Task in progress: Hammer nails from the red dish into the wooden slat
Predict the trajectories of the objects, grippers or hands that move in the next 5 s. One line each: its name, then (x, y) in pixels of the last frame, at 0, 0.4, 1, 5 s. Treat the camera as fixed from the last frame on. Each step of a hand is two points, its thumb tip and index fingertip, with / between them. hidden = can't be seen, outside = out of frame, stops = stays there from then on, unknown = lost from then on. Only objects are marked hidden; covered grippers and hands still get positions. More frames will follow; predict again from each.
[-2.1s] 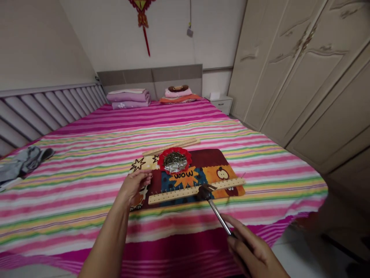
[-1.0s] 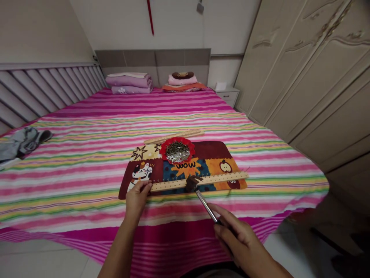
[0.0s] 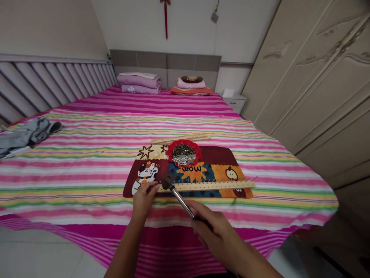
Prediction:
claw hammer: (185, 206) (240, 249) (252, 268) hidden
wooden slat studded with nails: (202, 186) (208, 185) (194, 182) (175, 181)
left hand: (157, 185)/(156, 184) (182, 188)/(182, 177) (181, 183)/(184, 183) (180, 189)/(182, 186)
right hand: (195, 221)/(182, 201) (257, 276)/(237, 245) outside/(246, 260) unknown

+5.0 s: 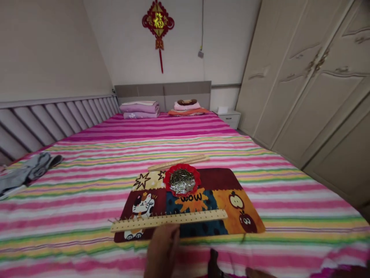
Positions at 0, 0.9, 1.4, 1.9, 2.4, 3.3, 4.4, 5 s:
claw hammer: hidden outside outside outside outside outside (262, 235) (276, 250)
small metal nail: hidden hidden (182, 183) (185, 186) (193, 191) (226, 212) stops
left hand: (176, 234)/(178, 227) (180, 188)/(182, 191) (187, 184)/(183, 184) (192, 188)/(185, 184) (201, 192)/(193, 191) (231, 212)/(230, 211) (230, 214)/(230, 213) (226, 214)/(228, 212)

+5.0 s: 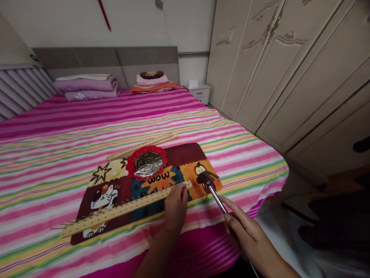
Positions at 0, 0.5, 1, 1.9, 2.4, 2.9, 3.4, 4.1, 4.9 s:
claw hammer: (221, 206) (228, 207) (230, 209) (233, 211) (232, 212) (211, 202) (210, 204) (221, 206) (221, 207)
left hand: (185, 187)/(187, 184) (145, 174)/(147, 174) (142, 173)/(144, 174) (184, 187)/(183, 186) (185, 186)/(185, 185) (184, 187)/(185, 186) (183, 187)/(185, 186) (146, 174)/(148, 173) (141, 170)/(139, 172)
right hand: (225, 213)/(217, 197) (232, 213)/(224, 198) (235, 215)/(226, 200) (236, 218)/(228, 203) (236, 220)/(227, 205) (217, 211)/(206, 196) (216, 213)/(206, 198) (227, 214)/(219, 198) (225, 216)/(217, 201)

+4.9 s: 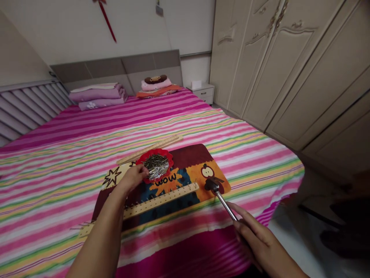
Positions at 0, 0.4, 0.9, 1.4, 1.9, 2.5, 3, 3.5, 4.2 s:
claw hammer: (228, 210) (233, 214) (236, 217) (236, 217) (219, 210) (208, 206) (226, 208) (228, 211) (232, 218)
small metal nail: (147, 171) (163, 185) (181, 191) (185, 188) (185, 190) (183, 189) hidden hidden hidden
left hand: (148, 173)/(147, 175) (164, 188)/(162, 185) (183, 191)/(181, 192) (184, 189)/(185, 190) (184, 191)/(186, 190) (183, 192)/(185, 191) (151, 174)/(152, 173) (150, 172)/(151, 175) (174, 189)/(172, 189)
right hand: (233, 219)/(225, 203) (237, 221)/(227, 205) (239, 224)/(230, 207) (240, 225)/(230, 207) (223, 218)/(213, 201) (214, 216)/(204, 200) (231, 217)/(223, 201) (232, 220)/(223, 203) (235, 226)/(228, 208)

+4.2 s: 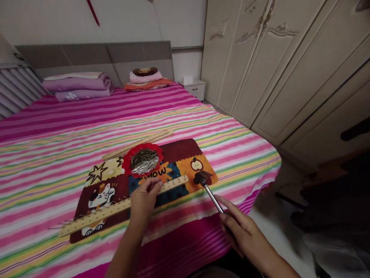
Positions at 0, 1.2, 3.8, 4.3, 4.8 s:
claw hammer: (217, 205) (187, 195) hidden hidden (216, 198)
red scalloped dish with gold motif: hidden hidden (58, 188) (108, 156) (129, 154)
small metal nail: (161, 182) (168, 185) hidden hidden hidden
left hand: (163, 181)/(160, 181) (167, 187)/(169, 185) (52, 202)/(45, 200) (98, 170)/(96, 165) (114, 163)/(111, 157)
right hand: (219, 211)/(213, 197) (191, 205)/(183, 191) unknown

